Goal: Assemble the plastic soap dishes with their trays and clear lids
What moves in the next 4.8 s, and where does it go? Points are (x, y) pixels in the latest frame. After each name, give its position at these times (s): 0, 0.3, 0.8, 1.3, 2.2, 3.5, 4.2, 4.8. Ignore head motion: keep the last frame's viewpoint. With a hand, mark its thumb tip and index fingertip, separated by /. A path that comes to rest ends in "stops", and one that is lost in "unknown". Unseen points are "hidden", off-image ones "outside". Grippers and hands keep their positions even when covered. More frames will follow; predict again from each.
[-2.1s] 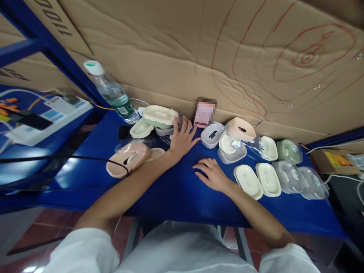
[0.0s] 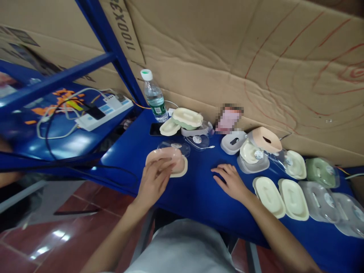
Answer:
pink soap dish: (165, 159) (173, 166) (201, 171) (195, 173) (200, 172) (199, 176) (184, 165) (165, 153)
cream soap tray: (180, 168) (180, 168) (178, 175) (197, 178) (201, 173) (200, 185) (184, 167) (165, 156)
clear lid with sticker: (174, 147) (174, 147) (174, 147) (174, 147) (171, 151) (201, 185) (184, 168) (165, 153)
left hand: (167, 173)/(174, 166) (174, 181)/(182, 182) (184, 189)/(190, 178) (181, 185)/(184, 168) (174, 163)/(173, 151) (195, 191)/(200, 178) (181, 177)/(183, 164) (167, 169)/(165, 153)
right hand: (214, 177)/(211, 172) (213, 179)/(209, 169) (209, 193)/(203, 182) (208, 192)/(200, 185) (208, 187)/(201, 175) (210, 189)/(206, 177) (214, 185)/(211, 170) (232, 174)/(227, 162)

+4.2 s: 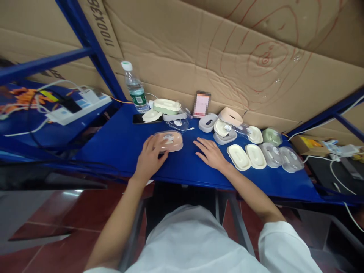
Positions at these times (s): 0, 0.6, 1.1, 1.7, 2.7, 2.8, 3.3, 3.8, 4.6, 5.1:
pink soap dish: (168, 142) (150, 135) (145, 134) stops
cream soap tray: (168, 143) (150, 137) (147, 135) stops
clear lid with sticker: (168, 140) (150, 132) (146, 130) stops
pink soap dish: (231, 116) (231, 116) (229, 116) (208, 133) (190, 160) (190, 159) (193, 148) (189, 143) (192, 141) (189, 133)
cream soap tray: (222, 128) (222, 128) (222, 128) (222, 128) (222, 128) (222, 128) (222, 128) (222, 128) (218, 128) (211, 133)
clear lid with sticker: (226, 128) (226, 128) (226, 128) (226, 128) (226, 128) (226, 128) (218, 152) (230, 142) (239, 133) (239, 133)
grey soap dish: hidden hidden hidden hidden (184, 134) (184, 133) (181, 123) stops
left hand: (167, 151)/(167, 140) (153, 147)/(150, 133) (196, 145)/(202, 143) (195, 143)/(195, 128) (192, 143)/(193, 139) (192, 141)/(192, 141) (193, 141)/(195, 129) (191, 153)/(195, 133) (190, 149)/(192, 128) (186, 139)/(186, 124)
right hand: (196, 153)/(192, 143) (209, 144)/(204, 137) (230, 123)/(231, 117) (207, 142)/(204, 137) (193, 173)/(193, 164) (193, 170)/(192, 163) (209, 153)/(208, 138) (222, 142)/(221, 127) (215, 139)/(214, 135) (214, 146)/(212, 144)

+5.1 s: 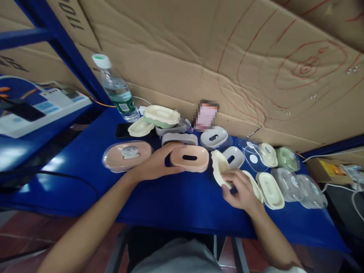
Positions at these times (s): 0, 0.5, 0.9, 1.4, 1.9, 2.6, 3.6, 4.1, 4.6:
pink soap dish: (189, 158) (197, 168) (177, 182) (177, 191) (189, 186) (192, 192) (201, 196) (193, 198) (193, 196)
cream soap tray: (221, 168) (176, 191) (176, 191) (177, 190) (187, 185) (191, 192) (200, 195) (192, 197) (193, 195)
clear lid with sticker: (251, 156) (251, 156) (251, 156) (251, 156) (251, 156) (201, 205) (203, 196) (194, 196) (194, 193)
grey soap dish: (233, 159) (233, 159) (233, 159) (233, 159) (209, 163) (216, 161) stops
left hand: (185, 169)/(186, 146) (188, 182)/(193, 161) (171, 200)/(173, 178) (171, 205)/(177, 184) (182, 197)/(183, 175) (183, 206)/(182, 175) (195, 216)/(195, 184) (184, 212)/(187, 184) (182, 210)/(184, 184)
right hand: (222, 184)/(220, 182) (211, 192)/(206, 192) (192, 208)/(187, 192) (201, 190)/(197, 178) (224, 179)/(219, 164) (217, 190)/(207, 178) (208, 186)/(199, 179) (195, 221)/(188, 187) (200, 215)/(191, 186)

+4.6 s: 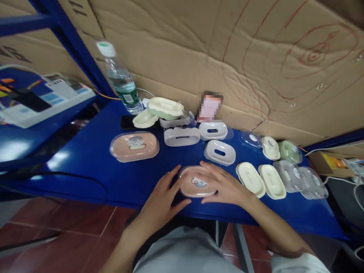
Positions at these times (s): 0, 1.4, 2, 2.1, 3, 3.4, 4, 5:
pink soap dish: (197, 183) (206, 190) (252, 163) (257, 154) (245, 148) (245, 148) (246, 151) (239, 145)
cream soap tray: (197, 183) (204, 188) (248, 162) (253, 154) (244, 150) (244, 151) (245, 152) (238, 147)
clear lid with sticker: (198, 181) (206, 187) (254, 160) (258, 151) (248, 146) (248, 146) (249, 150) (243, 143)
grey soap dish: (182, 136) (182, 136) (182, 136) (183, 137) (181, 172) (179, 176) (181, 175) (180, 173)
grey soap dish: (220, 152) (220, 152) (220, 152) (220, 152) (211, 158) stops
left hand: (186, 197)/(188, 173) (194, 203)/(195, 181) (177, 162)/(177, 141) (174, 150)/(174, 132) (174, 189)/(180, 179) (170, 191)/(177, 183) (172, 189)/(177, 182) (171, 185)/(177, 178)
right hand: (203, 202)/(195, 175) (208, 201)/(200, 183) (247, 175)/(253, 153) (251, 165)/(257, 147) (214, 172)/(206, 162) (239, 160)/(236, 149) (248, 159)/(254, 144) (241, 158)/(250, 142)

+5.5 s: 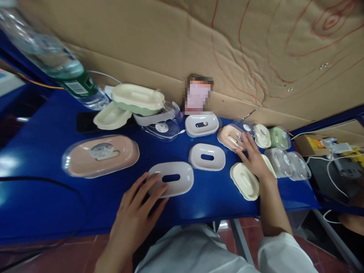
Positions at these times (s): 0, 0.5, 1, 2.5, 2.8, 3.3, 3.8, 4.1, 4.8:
grey soap dish: (171, 178) (170, 179) (169, 179) (169, 186) (168, 186) (160, 181) (193, 191) (191, 195) (176, 193)
cream soap tray: (138, 96) (138, 96) (138, 96) (135, 98) (130, 96) (204, 200) (192, 190) (191, 192) (177, 192)
clear lid with sticker: (172, 110) (172, 110) (172, 110) (172, 110) (172, 110) (172, 110) (172, 110) (172, 110) (177, 119)
left hand: (161, 195)/(166, 186) (163, 196)/(167, 186) (162, 196)/(166, 186) (163, 201)/(166, 191) (163, 201)/(165, 192) (154, 200)/(156, 192) (185, 211)/(188, 201) (180, 213)/(186, 204) (166, 211)/(173, 200)
right hand: (236, 151)/(240, 134) (236, 151)/(237, 135) (237, 150)/(237, 134) (159, 111)/(152, 93) (144, 110)/(144, 106) (217, 217)/(213, 212) (207, 210)/(201, 197) (206, 190)/(196, 176) (176, 135)/(159, 104)

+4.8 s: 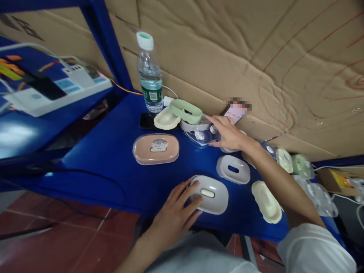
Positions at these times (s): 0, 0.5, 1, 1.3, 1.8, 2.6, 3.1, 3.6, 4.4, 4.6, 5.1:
grey soap dish: (208, 194) (208, 193) (222, 194) (220, 195) (221, 197) (225, 203) (306, 190) (295, 168) (282, 173) stops
cream soap tray: (208, 193) (209, 193) (224, 195) (221, 195) (222, 197) (226, 202) (308, 192) (296, 170) (283, 175) stops
clear lid with sticker: (212, 130) (228, 176) (226, 191) (221, 192) (223, 194) (228, 201) (310, 189) (298, 167) (285, 172) stops
left hand: (196, 208)/(202, 200) (197, 207)/(203, 198) (206, 205)/(208, 177) (206, 205)/(207, 178) (206, 208)/(211, 184) (209, 213)/(211, 184) (207, 203)/(210, 191) stops
right hand: (208, 143)/(203, 116) (225, 197)/(227, 161) (219, 212)/(229, 174) (218, 214)/(220, 182) (218, 216)/(218, 188) (229, 222)/(228, 203) (296, 196)/(313, 185) (287, 175)/(300, 163) (275, 183)/(288, 169) stops

